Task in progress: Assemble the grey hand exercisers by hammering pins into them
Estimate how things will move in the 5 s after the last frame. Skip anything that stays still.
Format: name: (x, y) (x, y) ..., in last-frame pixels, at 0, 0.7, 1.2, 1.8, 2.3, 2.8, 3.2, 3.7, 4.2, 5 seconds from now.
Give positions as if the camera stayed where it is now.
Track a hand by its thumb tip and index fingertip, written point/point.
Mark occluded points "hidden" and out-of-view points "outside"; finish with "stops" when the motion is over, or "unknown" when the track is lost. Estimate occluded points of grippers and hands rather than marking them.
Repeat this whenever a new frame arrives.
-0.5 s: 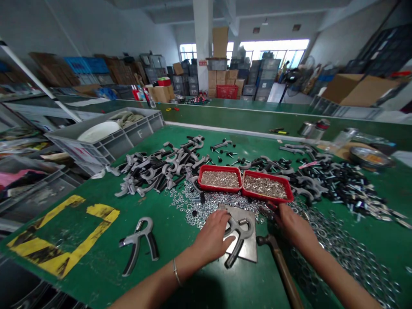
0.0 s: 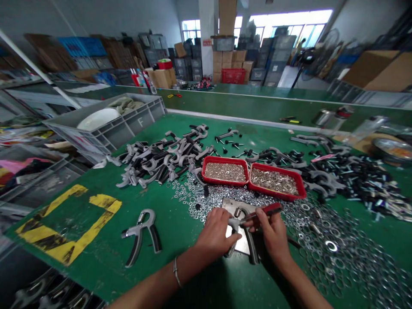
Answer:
red-handled awl: (264, 212) (247, 211) (265, 209) (259, 199) (280, 216) stops
left hand: (238, 236)/(234, 222) (238, 236)/(232, 223) (238, 235)/(233, 221) (238, 235)/(233, 222) (219, 170)/(219, 171) (219, 171)/(216, 170) (217, 168)/(220, 168) (219, 212)/(220, 211) (240, 223)/(239, 223) (241, 223)/(238, 223)
right hand: (257, 210)/(256, 213) (239, 214)/(242, 213) (259, 209)/(259, 212) (254, 199)/(247, 209) (280, 196)/(278, 196) (233, 175)/(237, 173) (234, 172)/(236, 170) (253, 221)/(253, 227) (242, 225)/(242, 226) (243, 229)/(240, 230)

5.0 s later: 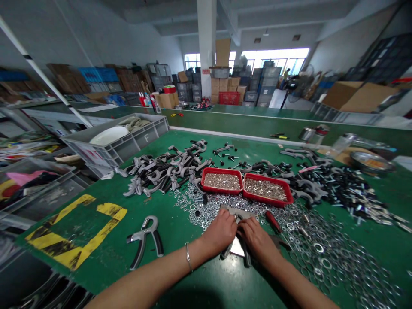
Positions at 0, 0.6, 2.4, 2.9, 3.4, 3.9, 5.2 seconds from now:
wooden-handled claw hammer: (281, 243) (281, 243) (285, 271) (280, 249) (266, 236) (272, 244) (272, 244)
left hand: (236, 226)/(234, 227) (239, 227)/(235, 228) (237, 227)/(240, 230) (222, 196)/(227, 193) (215, 179)/(215, 178) (236, 209)/(238, 210) (240, 213)/(239, 219)
right hand: (238, 231)/(235, 232) (244, 228)/(243, 231) (290, 293)/(287, 276) (292, 278)/(288, 281) (269, 254)/(269, 262) (276, 261)/(273, 267) (271, 259)/(269, 270)

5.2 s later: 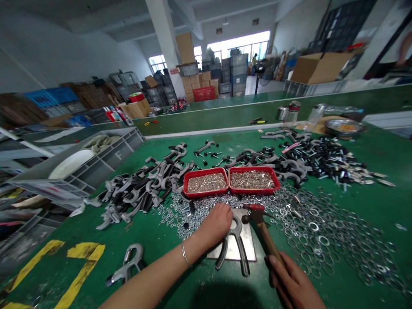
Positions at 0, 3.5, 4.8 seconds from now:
wooden-handled claw hammer: (267, 238) outside outside
grey hand exerciser: (234, 233) (126, 274) (126, 274)
grey and black exerciser handle: hidden (191, 248) (204, 300)
metal coil spring: hidden (289, 233) outside
left hand: (229, 214)/(230, 220) (194, 263)/(191, 256) outside/(221, 298)
right hand: (268, 257)/(270, 267) (289, 232)/(290, 232) outside

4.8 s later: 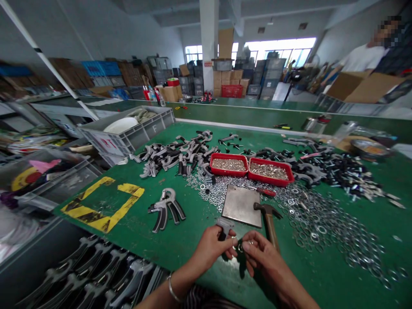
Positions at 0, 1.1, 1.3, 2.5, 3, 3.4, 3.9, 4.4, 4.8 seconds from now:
grey and black exerciser handle: (223, 232) (235, 247) (250, 255) (235, 249) (246, 221) (245, 230) (244, 221) (252, 211) (250, 217)
metal coil spring: (243, 245) (269, 235) (254, 234) (239, 229) (246, 212) (242, 214) (240, 205) (248, 197) (243, 197)
left hand: (239, 239)/(235, 236) (248, 261)/(244, 262) (257, 269)/(256, 278) (247, 234)/(247, 243) (253, 215)/(255, 219) (250, 218)/(249, 217) (251, 207)/(248, 212) (256, 198)/(254, 209) (251, 198)/(253, 204)
right hand: (245, 243)/(245, 245) (265, 236)/(263, 235) (257, 236)/(255, 233) (288, 245)/(287, 243) (272, 222)/(263, 221) (255, 230)/(252, 230) (282, 211)/(276, 207) (313, 187)/(309, 184) (278, 209)/(277, 204)

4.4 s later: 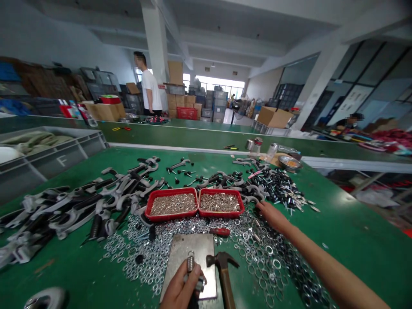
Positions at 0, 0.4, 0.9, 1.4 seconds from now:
grey and black exerciser handle: (196, 288) outside outside outside
metal coil spring: (191, 262) (178, 273) outside outside
black-knobbed adjusting screw: hidden (211, 287) outside outside
left hand: (198, 264)/(201, 276) (188, 275)/(195, 278) outside outside
right hand: (259, 211)/(256, 209) (224, 283)/(224, 267) outside outside

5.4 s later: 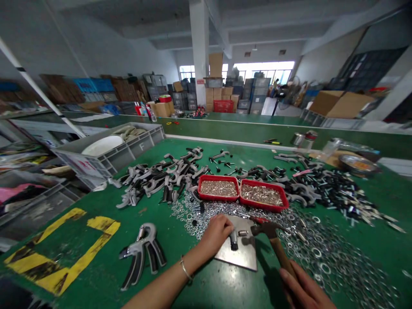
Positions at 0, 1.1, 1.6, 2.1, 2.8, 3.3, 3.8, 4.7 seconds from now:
wooden-handled claw hammer: (278, 249) (268, 236) (284, 259) stops
grey and black exerciser handle: (232, 236) (235, 238) (238, 238) (240, 237) (249, 297) outside (249, 294) (234, 248)
metal coil spring: (243, 233) (244, 236) (248, 231) (253, 226) (253, 269) (264, 294) hidden hidden
grey hooked exerciser handle: hidden hidden hidden (194, 163) (226, 278) (237, 290) (241, 269) (227, 230)
left hand: (231, 226)/(231, 230) (237, 259)/(232, 215) (182, 178)/(184, 177) (199, 168)/(199, 162) (235, 269)/(241, 279) (248, 306)/(245, 284) (252, 293)/(243, 260) (252, 190)/(252, 190)
right hand: (283, 268)/(275, 262) (270, 245)/(269, 252) unknown

